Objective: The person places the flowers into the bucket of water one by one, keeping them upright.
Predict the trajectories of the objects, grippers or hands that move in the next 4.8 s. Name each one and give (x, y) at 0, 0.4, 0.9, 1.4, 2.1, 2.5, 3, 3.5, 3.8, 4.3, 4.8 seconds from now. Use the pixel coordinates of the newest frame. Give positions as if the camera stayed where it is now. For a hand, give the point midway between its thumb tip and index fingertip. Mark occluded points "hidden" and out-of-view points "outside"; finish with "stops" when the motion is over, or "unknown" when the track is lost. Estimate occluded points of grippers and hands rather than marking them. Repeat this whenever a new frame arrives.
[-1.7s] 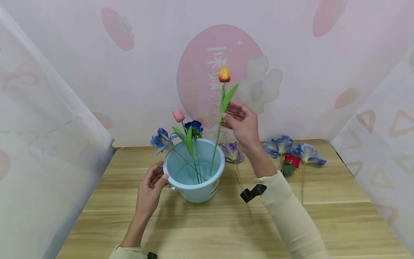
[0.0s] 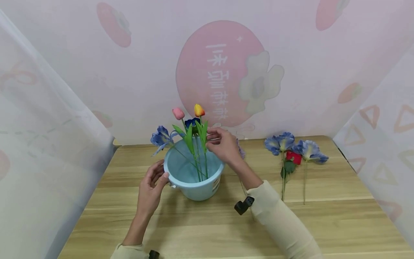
purple iris: (239, 155) (239, 155) (239, 155) (239, 155) (239, 155) (239, 155) (236, 159) (242, 146) (245, 134) (239, 119) (233, 112)
right hand: (199, 138) (208, 137) (234, 141) (265, 145) (243, 159) (236, 164) (231, 170) (237, 159) (238, 149) (232, 136) (226, 129)

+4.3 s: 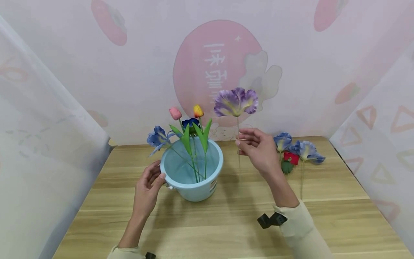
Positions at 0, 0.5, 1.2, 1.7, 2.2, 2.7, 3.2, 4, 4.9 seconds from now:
purple iris: (237, 119) (231, 112) (201, 98) (181, 104) (172, 121) (171, 130) (173, 135) stops
right hand: (230, 136) (224, 130) (195, 117) (179, 121) (173, 135) (172, 143) (174, 149) (184, 145) (250, 143)

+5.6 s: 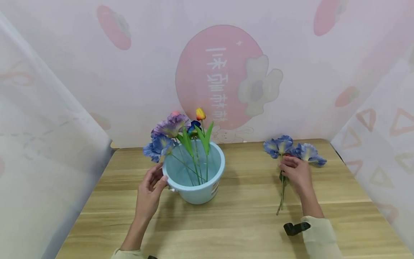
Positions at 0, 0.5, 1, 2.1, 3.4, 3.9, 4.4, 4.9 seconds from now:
blue iris: (281, 157) (280, 156) (278, 157) (278, 136) (236, 108) (215, 104) (194, 108) (187, 114)
right hand: (271, 159) (271, 165) (272, 167) (268, 154) (230, 131) (210, 126) (193, 126) (187, 131)

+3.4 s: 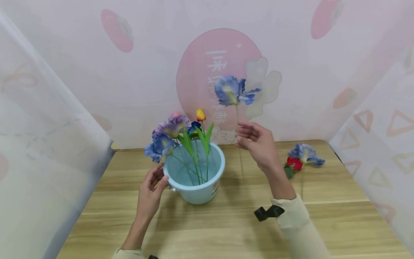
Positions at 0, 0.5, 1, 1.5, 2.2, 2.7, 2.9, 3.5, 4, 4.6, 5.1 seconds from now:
blue iris: (236, 109) (216, 104) (195, 109) (187, 115) (183, 127) (188, 128) stops
right hand: (230, 131) (210, 127) (194, 127) (187, 132) (183, 146) (189, 144) (194, 143) (224, 142) (258, 151) (281, 167) (278, 175)

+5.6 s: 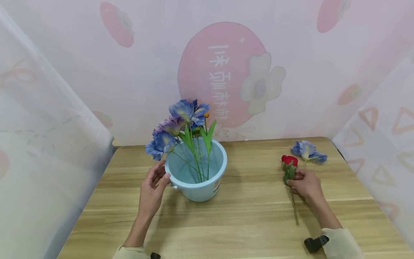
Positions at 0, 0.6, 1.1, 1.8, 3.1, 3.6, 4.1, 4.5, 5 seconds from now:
red rose: (290, 174) (287, 169) (281, 165) (256, 154) (221, 119) (215, 117) (216, 128) (215, 133) (216, 137)
right hand: (282, 176) (278, 170) (270, 166) (248, 156) (214, 121) (206, 119) (209, 128) (211, 132) (215, 136)

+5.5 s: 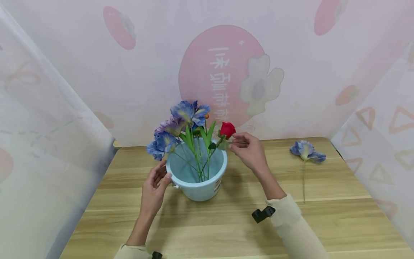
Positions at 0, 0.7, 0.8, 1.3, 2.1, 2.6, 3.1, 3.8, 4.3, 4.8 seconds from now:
blue iris: (305, 160) (305, 160) (305, 160) (305, 160) (305, 160) (304, 157) (304, 154) (287, 123) (270, 112) (246, 108)
right hand: (223, 141) (258, 147) (262, 147) (284, 151) (299, 161) (296, 165) (294, 162) (274, 139) (254, 126) (232, 119)

